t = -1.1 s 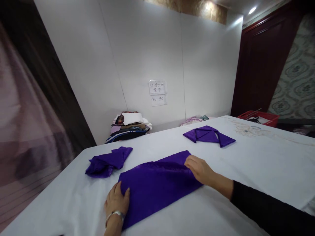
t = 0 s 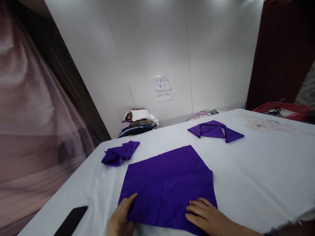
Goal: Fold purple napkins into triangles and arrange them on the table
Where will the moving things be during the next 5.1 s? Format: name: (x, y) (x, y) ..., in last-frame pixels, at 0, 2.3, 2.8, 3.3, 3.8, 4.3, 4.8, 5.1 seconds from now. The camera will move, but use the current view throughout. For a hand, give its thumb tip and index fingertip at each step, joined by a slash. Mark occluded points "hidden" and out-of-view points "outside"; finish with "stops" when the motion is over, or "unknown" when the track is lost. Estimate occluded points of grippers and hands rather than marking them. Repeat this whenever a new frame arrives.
purple cloth napkin: (167, 186) (180, 179) (179, 187) (178, 174) (176, 167) (177, 169) (178, 168) (177, 161)
left hand: (127, 221)/(135, 196) (129, 224)/(134, 218) (128, 235)/outside (133, 184)/(127, 196) (142, 158)/(139, 165) (142, 157)/(142, 161) (139, 159)/(138, 159) (159, 169)/(156, 161)

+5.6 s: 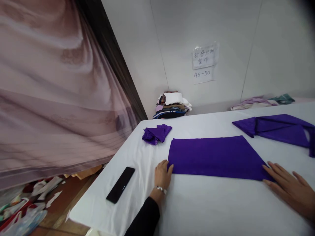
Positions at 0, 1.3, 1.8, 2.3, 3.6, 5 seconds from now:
purple cloth napkin: (214, 157) (215, 158) (207, 154) stops
left hand: (172, 165)/(170, 161) (177, 153)/(173, 148) (189, 166)/(183, 155) unknown
right hand: (265, 183)/(257, 167) (252, 187)/(248, 170) (203, 184)/(198, 163) (261, 176)/(257, 161) (208, 147)/(209, 140) (246, 161)/(246, 151)

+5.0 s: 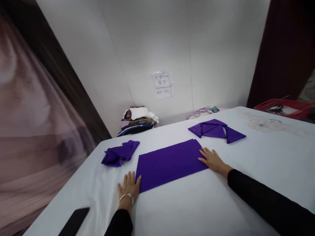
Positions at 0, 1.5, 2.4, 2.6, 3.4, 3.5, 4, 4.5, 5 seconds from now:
purple cloth napkin: (171, 164) (171, 164) (173, 163) (173, 164) (179, 163) (179, 163) (179, 163) (175, 164) (172, 164)
left hand: (137, 178)/(133, 173) (138, 177)/(139, 178) (139, 177)/(138, 176) (138, 178)/(137, 176) (139, 180)/(137, 184) (139, 181)/(138, 184) (136, 182)/(136, 184) (141, 180)/(138, 176) (163, 179)/(155, 170)
right hand: (199, 159)/(199, 151) (203, 152)/(203, 153) (205, 151)/(204, 147) (204, 151)/(204, 147) (205, 152)/(205, 147) (205, 152)/(205, 147) (206, 152)/(205, 147) (203, 152)/(202, 147) (175, 177)/(173, 165)

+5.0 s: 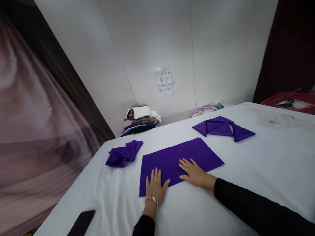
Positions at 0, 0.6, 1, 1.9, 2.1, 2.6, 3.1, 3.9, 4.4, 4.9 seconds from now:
left hand: (168, 180)/(160, 170) (168, 180)/(160, 170) (167, 180)/(160, 170) (164, 177)/(156, 172) (161, 169)/(153, 165) (159, 171)/(147, 170) (154, 176)/(146, 171) (155, 158)/(148, 155) (161, 160)/(155, 156) (147, 181)/(143, 174)
right hand: (181, 177)/(178, 165) (203, 144)/(204, 144) (204, 143)/(205, 145) (204, 144)/(206, 143) (198, 146)/(199, 141) (195, 155)/(195, 147) (196, 161)/(194, 151) (186, 148)/(186, 142) (186, 152)/(187, 144) (212, 159)/(210, 149)

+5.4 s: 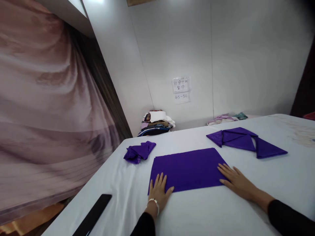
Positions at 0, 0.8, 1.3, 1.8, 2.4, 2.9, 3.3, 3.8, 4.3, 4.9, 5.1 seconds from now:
purple cloth napkin: (188, 170) (188, 170) (189, 173) (191, 189) (194, 199) (206, 197) (213, 180) (219, 180) (221, 181) (220, 178) (218, 177)
left hand: (174, 189)/(167, 177) (171, 199)/(166, 184) (165, 192)/(170, 187) (173, 221)/(176, 221) outside (180, 206)/(181, 191) (207, 195)/(204, 180) (209, 193)/(204, 178) (209, 192)/(205, 179) (207, 194)/(213, 190) (205, 191)/(213, 192)
right hand: (220, 182)/(216, 169) (222, 192)/(214, 176) (226, 183)/(215, 176) (228, 195)/(215, 188) (209, 230)/(195, 225) (200, 195)/(195, 193) unknown

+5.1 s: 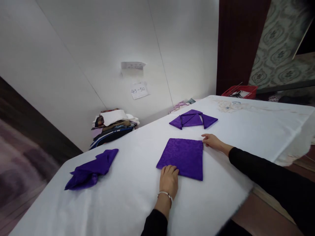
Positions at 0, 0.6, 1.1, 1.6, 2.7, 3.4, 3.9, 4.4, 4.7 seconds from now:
purple cloth napkin: (184, 156) (175, 157) (174, 159) (175, 160) (174, 158) (168, 168) stops
left hand: (176, 174)/(182, 171) (174, 172)/(172, 163) (177, 174)/(170, 165) (179, 174)/(170, 165) (184, 179)/(174, 163) (149, 195)/(156, 182) (159, 186)/(156, 174) (173, 179)/(167, 168) (174, 179)/(167, 168)
right hand: (203, 142)/(200, 136) (179, 173)/(173, 162) (181, 156)/(178, 146) (152, 171)/(145, 165) (184, 157)/(178, 149) (183, 199)/(171, 182) (185, 214)/(169, 193) (195, 211)/(180, 192) (196, 210)/(180, 192)

